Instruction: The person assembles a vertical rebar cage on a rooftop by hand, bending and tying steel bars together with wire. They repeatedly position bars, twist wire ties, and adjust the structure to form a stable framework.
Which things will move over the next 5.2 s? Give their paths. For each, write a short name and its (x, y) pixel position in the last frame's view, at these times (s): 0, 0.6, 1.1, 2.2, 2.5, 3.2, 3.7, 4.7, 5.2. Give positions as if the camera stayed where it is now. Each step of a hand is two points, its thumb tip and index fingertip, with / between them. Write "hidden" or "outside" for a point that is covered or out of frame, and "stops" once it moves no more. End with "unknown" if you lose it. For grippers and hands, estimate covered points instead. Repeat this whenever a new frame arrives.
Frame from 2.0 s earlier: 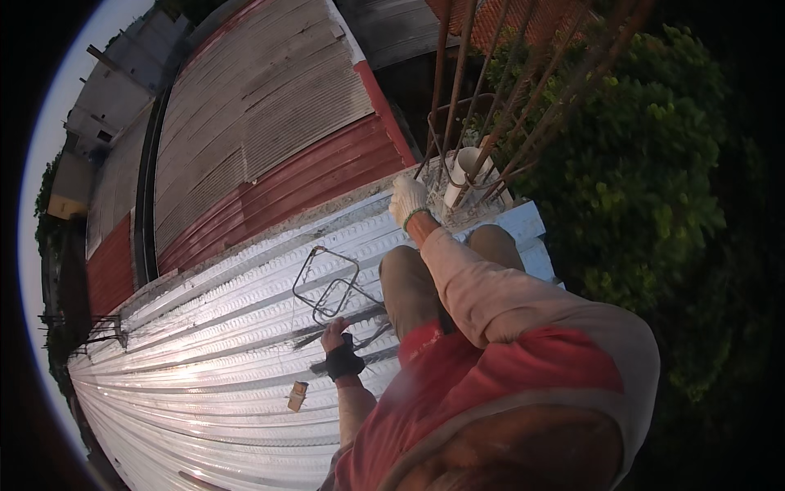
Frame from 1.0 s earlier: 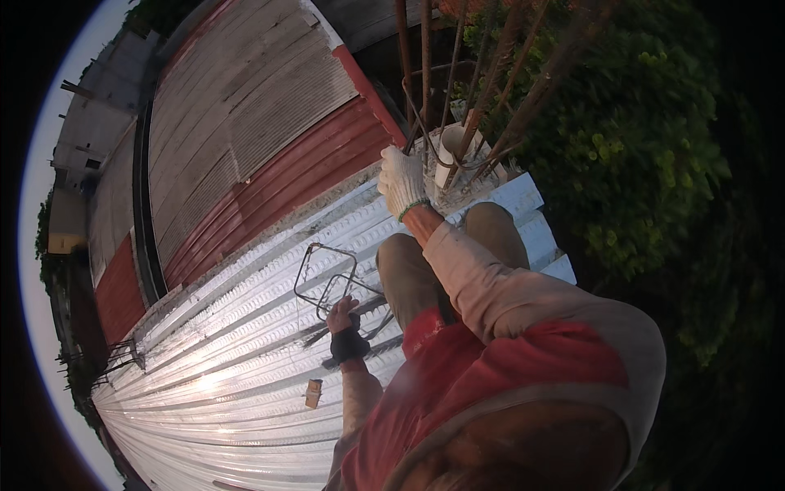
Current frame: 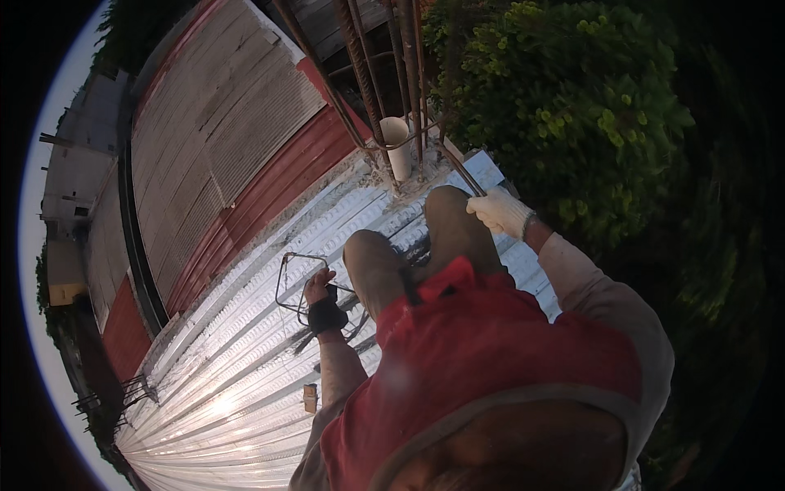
long steel tying pincers: (461, 169) (457, 150) (449, 118) (423, 77) (416, 59) (468, 85) (428, 177) (400, 131) (466, 135)
square rebar stirrup: (383, 101) (383, 101) (383, 101) (388, 101) (385, 93) (398, 82) (395, 75) stops
left hand: (320, 271)/(325, 269) (325, 230)/(329, 230) (319, 153)/(330, 156) (342, 128)/(349, 136) (340, 128)/(348, 135) (332, 126)/(344, 134) (306, 137)/(316, 140) (337, 106)/(342, 119) (342, 109)/(348, 107)
right hand: (473, 206)/(470, 213) (463, 184)/(466, 197) (465, 161)/(467, 175) (459, 99)/(464, 101) (454, 87)/(459, 92) (492, 124)/(497, 128) (437, 217)/(441, 224) (416, 174)/(418, 180) (477, 168)/(483, 177)

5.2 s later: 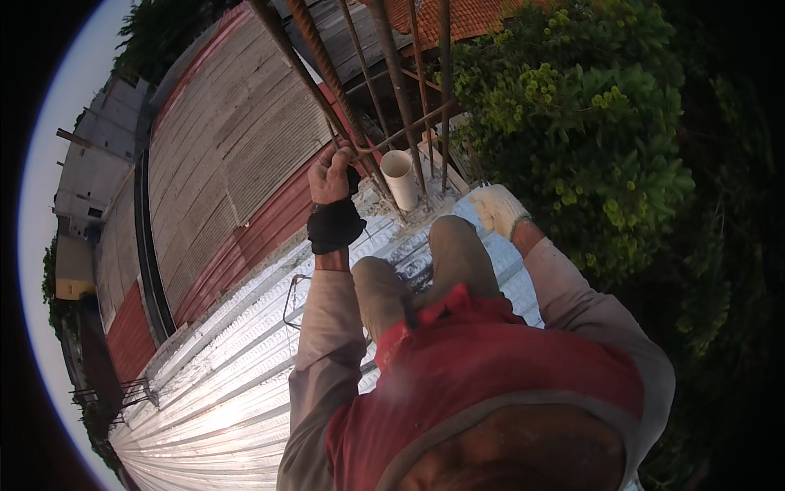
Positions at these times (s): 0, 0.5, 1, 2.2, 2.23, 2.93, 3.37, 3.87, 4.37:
long steel tying pincers: (459, 168) (479, 134) (415, 108) (402, 64) (401, 62) (411, 41) (406, 47) outside outside
square rebar stirrup: (392, 110) (389, 111) (381, 121) (373, 120) (374, 117) (372, 81) (377, 69) (366, 49) (339, 21)
thin tie wire: hidden hidden hidden hidden hidden (277, 134) (284, 122) (247, 98) (194, 74)
left hand: (341, 148)/(347, 145) (340, 152)/(344, 144) (334, 158)/(342, 150) (323, 154)/(335, 157) (320, 152)/(333, 155) (307, 122)/(323, 122) (313, 114)/(324, 106) (282, 96)/(296, 89) (238, 45)/(259, 42)
right hand: (470, 199)/(476, 208) (494, 163)/(498, 168) (451, 125)/(457, 129) (441, 97)/(453, 101) (444, 92)/(456, 96) (451, 68)/(468, 72) (448, 72)/(453, 73) (456, 10)/(464, 16) (448, 21)/(452, 30)

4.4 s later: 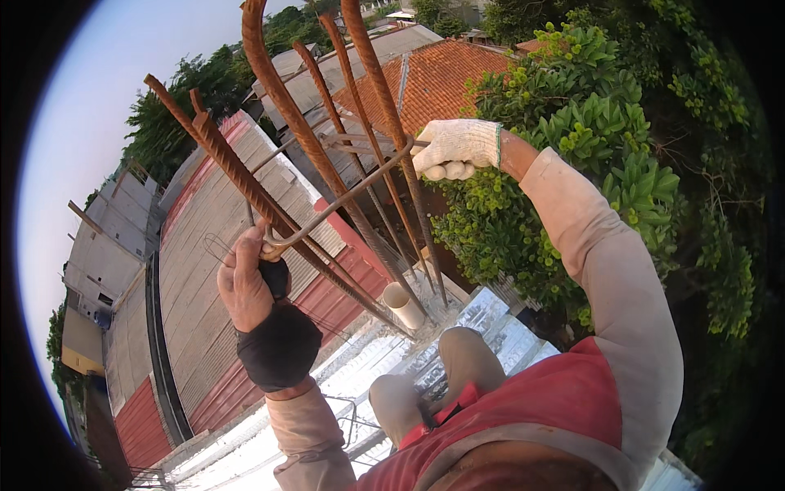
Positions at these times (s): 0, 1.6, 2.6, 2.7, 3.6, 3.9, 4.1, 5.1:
long steel tying pincers: (368, 144) hidden (439, 369) (438, 367) (430, 366) (425, 367) (411, 362) (511, 74)
square rebar stirrup: (329, 184) (153, 459) (381, 489) (382, 486) (382, 486) (382, 486) (382, 486) hidden
square rebar stirrup: hidden (361, 440) (361, 440) (361, 440) (362, 438) (350, 440) (314, 436) (272, 143)
left hand: (250, 225)/(266, 218) (203, 482)/(198, 482) outside outside (360, 454)/(356, 455) (349, 452)/(340, 452) (330, 442)/(318, 436) (80, 256)/(87, 159)

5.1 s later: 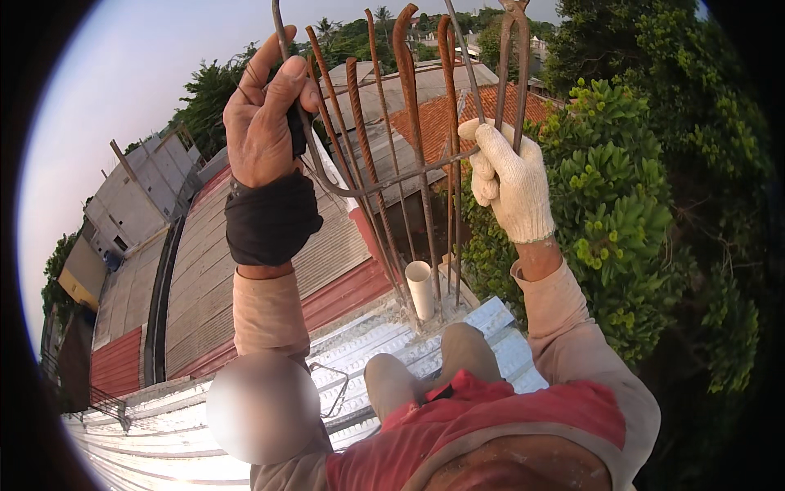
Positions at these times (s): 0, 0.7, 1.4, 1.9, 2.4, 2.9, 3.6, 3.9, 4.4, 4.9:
square rebar stirrup: (383, 86) (320, 17) (351, 34) (362, 32) (368, 30) (358, 39) (394, 46) (375, 46) (366, 26) (377, 20)
thin tie wire: hidden (251, 45) (267, 69) (275, 59) (283, 50) (289, 81) (282, 89) (278, 92) hidden hidden
left hand: (293, 61)/(292, 37) (280, 40)/(290, 45) (297, 66)/(304, 72) (304, 60)/(312, 67) (310, 50)/(323, 60) (318, 73)/(323, 76) (331, 54)/(337, 64) (318, 77)/(314, 89) (409, 79)/(356, 88) (393, 71)/(360, 81)
right hand: (487, 127)/(467, 127) outside outside outside outside outside outside/(421, 8) outside/(418, 4) outside outside

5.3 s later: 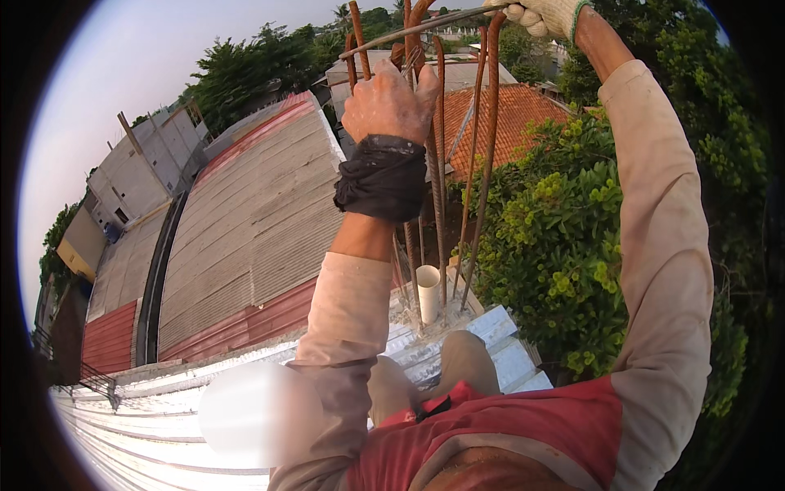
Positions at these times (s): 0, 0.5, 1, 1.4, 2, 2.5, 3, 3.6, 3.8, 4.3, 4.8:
square rebar stirrup: (420, 25) (424, 36) (429, 44) (435, 54) (434, 51) (427, 44) (426, 52) (435, 57) (429, 73) (425, 67) (428, 78)
left hand: (423, 74)/(391, 85) (420, 78)/(391, 88) (425, 86)/(396, 94) (442, 87)/(407, 89) (457, 86)/(395, 76) (455, 83)/(377, 53) (514, 100)/(514, 95) (477, 84)/(466, 87) (486, 88)/(479, 86) (498, 211)/(509, 203) (337, 55)/(349, 52)
right hand: outside (499, 10)/(497, 16) (508, 12)/(506, 18) (516, 33)/(513, 39) (510, 30)/(504, 35) (506, 21)/(501, 28) (507, 17)/(502, 26) (506, 36)/(502, 49) (504, 66)/(499, 78) stops

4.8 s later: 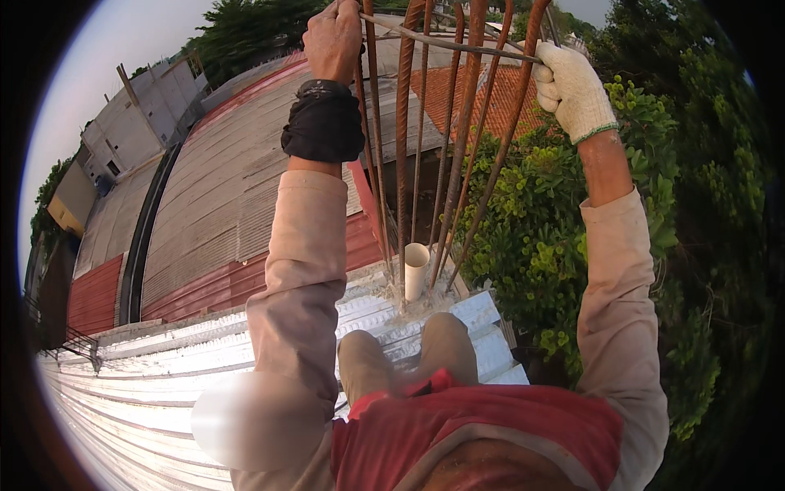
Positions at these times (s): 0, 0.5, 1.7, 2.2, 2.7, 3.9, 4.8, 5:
long steel tying pincers: (549, 25) (536, 72) (526, 165) (485, 171) (494, 175) (470, 258) (495, 288) (512, 235)
square rebar stirrup: (448, 39) (439, 91) (435, 171) (431, 188) (430, 205) (427, 223) (421, 231) (422, 231)
left hand: (343, 2)/(358, 1) (348, 57)/(352, 46) (362, 147)/(359, 133) (362, 157)/(361, 144) (364, 177)/(360, 168) (374, 200)/(368, 189) (372, 206)/(370, 194) (372, 209)/(370, 198)
right hand: (539, 43)/(529, 51) (526, 91)/(519, 96) (529, 174)/(531, 174) (511, 182)/(512, 175) (515, 186)/(514, 175) (466, 299)/(465, 304) (481, 319)/(476, 328) (509, 265)/(507, 278)

